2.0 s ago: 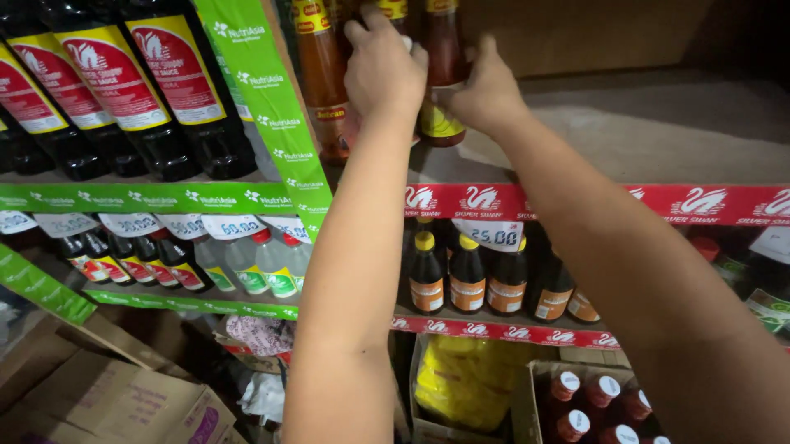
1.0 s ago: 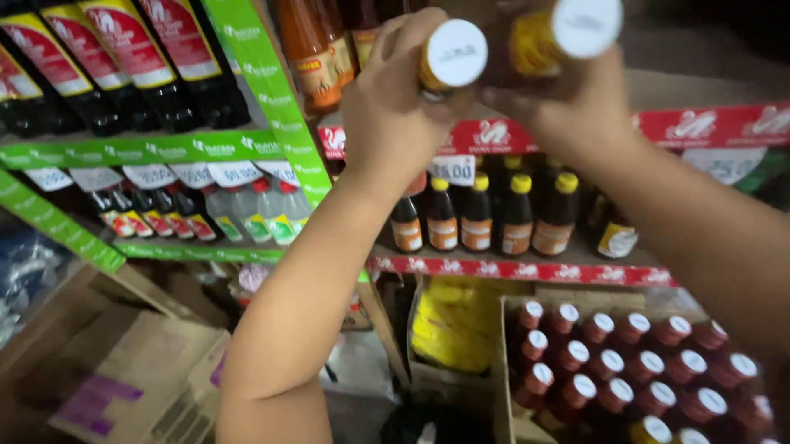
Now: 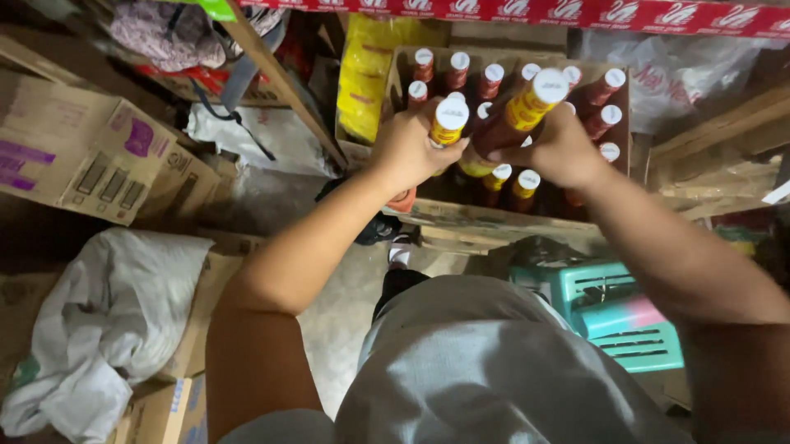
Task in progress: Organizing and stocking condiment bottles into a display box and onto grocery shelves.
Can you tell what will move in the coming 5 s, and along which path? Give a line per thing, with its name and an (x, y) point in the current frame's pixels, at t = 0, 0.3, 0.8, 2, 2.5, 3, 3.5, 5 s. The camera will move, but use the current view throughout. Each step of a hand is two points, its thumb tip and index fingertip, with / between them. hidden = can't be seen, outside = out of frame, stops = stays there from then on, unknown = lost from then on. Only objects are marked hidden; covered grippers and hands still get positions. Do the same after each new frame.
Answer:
yellow-necked ketchup bottle: (446, 127) (435, 145) (425, 166) (417, 178) (430, 190) stops
yellow-necked ketchup bottle: (512, 121) (478, 146) (457, 167) (461, 183) (473, 194) stops
orange and dark cleaning rag: (401, 200) (396, 210) (390, 215) (377, 219) (337, 63) outside outside outside
left hand: (466, 141)/(456, 104) (452, 161)/(442, 134) (431, 182)/(432, 162) (419, 183)/(424, 147) (318, 9)/outside outside outside unknown
right hand: (494, 159)/(491, 118) (466, 178)/(465, 151) (452, 194)/(452, 160) (443, 186)/(449, 153) (352, 92)/(345, 9) outside outside outside

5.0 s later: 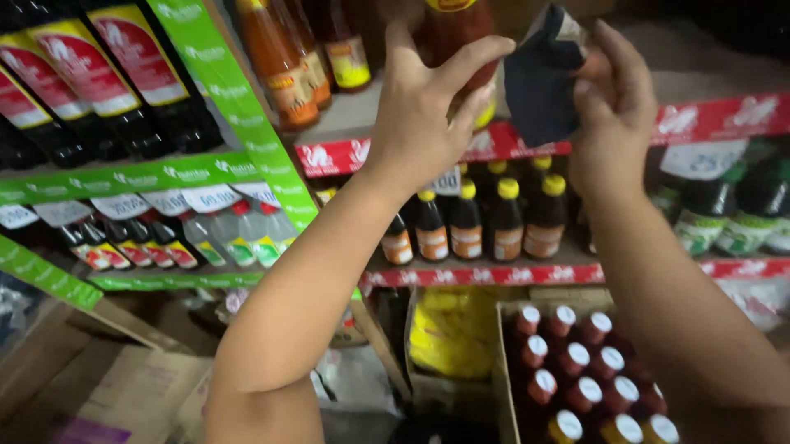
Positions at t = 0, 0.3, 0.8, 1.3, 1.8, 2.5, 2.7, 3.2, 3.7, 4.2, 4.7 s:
yellow-necked ketchup bottle: (564, 429) (564, 429) (564, 429) (564, 429) (564, 429) (564, 429) (564, 429) (564, 429) (564, 429) (564, 429) (595, 440)
yellow-necked ketchup bottle: (621, 432) (621, 432) (621, 432) (621, 432) (621, 432) (621, 432) (621, 432) (621, 432) (621, 432) (639, 443) hidden
yellow-necked ketchup bottle: (462, 55) (555, 190) (586, 321) (560, 390) (558, 404) (555, 414) (557, 417) (574, 434) (565, 433) (566, 439) (561, 433)
yellow-necked ketchup bottle: (659, 432) (659, 432) (659, 432) (659, 432) (659, 432) (659, 432) (659, 432) outside outside hidden hidden
orange and dark cleaning rag: (546, 80) (591, 156) (636, 348) (614, 429) (657, 415) (709, 432) (728, 439) outside (757, 439) (702, 413) (667, 403)
left hand: (484, 91)/(498, 50) (551, 235)/(570, 198) (587, 357)/(591, 332) (566, 431)/(578, 416) outside/(572, 436) outside outside outside/(549, 409) outside/(550, 407) stops
right hand: (577, 94)/(601, 34) (625, 163)/(634, 115) (658, 361)/(632, 343) (605, 421)/(594, 401) outside/(589, 438) outside outside outside/(673, 436) outside/(663, 433) outside/(637, 439) outside/(594, 435)

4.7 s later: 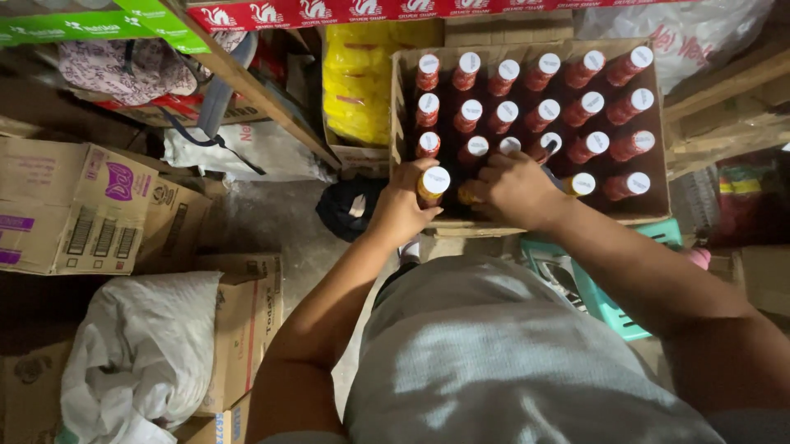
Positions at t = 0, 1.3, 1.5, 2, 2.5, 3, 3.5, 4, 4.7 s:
yellow-necked ketchup bottle: (469, 194) (473, 202) (471, 203) (485, 211) stops
yellow-necked ketchup bottle: (430, 189) (437, 184) (438, 192) (441, 189) (445, 208) stops
orange and dark cleaning rag: (543, 153) (538, 172) (540, 171) (511, 155) outside outside outside hidden outside
left hand: (440, 211)/(433, 167) (449, 202)/(448, 178) (438, 202)/(444, 183) (448, 206)/(452, 172) outside outside outside unknown
right hand: (480, 210)/(469, 189) (467, 208)/(466, 195) (470, 211)/(467, 198) (516, 163)/(495, 138) outside outside outside unknown

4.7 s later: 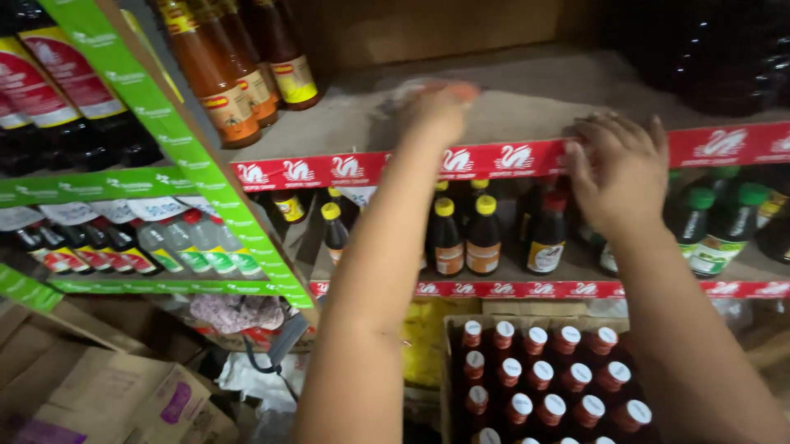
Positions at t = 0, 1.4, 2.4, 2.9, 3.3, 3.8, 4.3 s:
orange and dark cleaning rag: (438, 94) (381, 134) (731, 98) (487, 118) (297, 132) (313, 111) (519, 73)
left hand: (461, 108)/(469, 95) (348, 144)/(366, 132) (465, 237)/(459, 206) (439, 250)/(444, 223) (372, 246)/(373, 221) (338, 230)/(343, 207) (373, 222)/(381, 201)
right hand: (571, 147)/(582, 134) (581, 161)/(586, 142) (679, 120)/(716, 77) (465, 152)/(479, 120) (279, 170)/(286, 144) (298, 124)/(304, 123) (500, 77)/(526, 69)

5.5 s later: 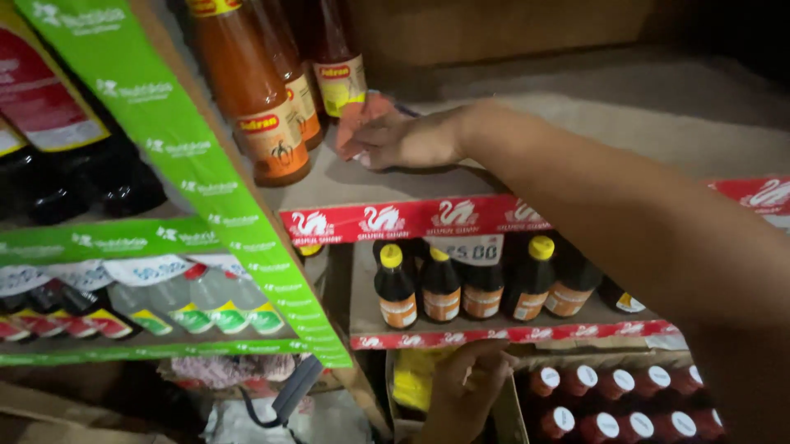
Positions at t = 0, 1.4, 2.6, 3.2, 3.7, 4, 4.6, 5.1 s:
orange and dark cleaning rag: (365, 123) (364, 407) hidden (397, 428) (451, 381) (555, 355) (590, 368) (585, 393)
left hand: (505, 367)/(506, 347) (383, 443)/(336, 435) (363, 432)/(364, 432) (376, 421)/(377, 397) (438, 392)/(434, 365) (478, 381)/(472, 353) (520, 382)/(512, 363) (545, 371)/(536, 353)
right hand: (362, 167)/(342, 159) (396, 389)/(378, 380) (429, 378)/(431, 374) (434, 434)/(424, 397) (479, 420)/(469, 375) (575, 364)/(566, 346) (554, 391)/(540, 359) outside/(570, 411)

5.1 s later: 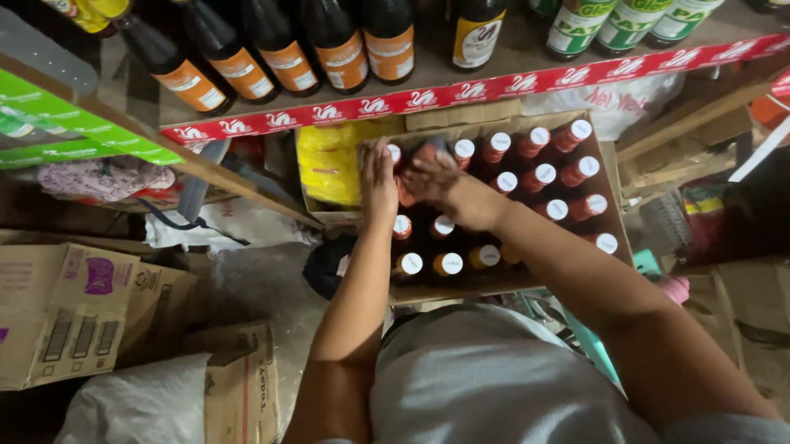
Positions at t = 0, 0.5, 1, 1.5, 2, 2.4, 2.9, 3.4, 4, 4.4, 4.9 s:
orange and dark cleaning rag: (422, 166) (480, 155) (474, 128) (569, 130) (579, 105) (556, 123) (580, 175) (602, 157) (634, 195) (658, 220) (627, 228)
left hand: (386, 151)/(387, 137) (408, 140)/(401, 128) (470, 149)/(459, 129) (500, 190)/(484, 151) (518, 216)/(505, 166) (519, 217)/(496, 159) (530, 225)/(501, 157) (530, 222)/(511, 163) (604, 258)/(584, 200) (603, 255)/(585, 199) (572, 272)/(576, 195)
right hand: (438, 210)/(405, 184) (498, 179)/(474, 154) (484, 173)/(461, 152) (571, 175)/(541, 143) (562, 140)/(553, 105) (541, 171)/(516, 137) (606, 213)/(574, 191) (598, 207)/(575, 180) (630, 241)/(622, 209) (671, 245)/(660, 228) (638, 283)/(613, 258)

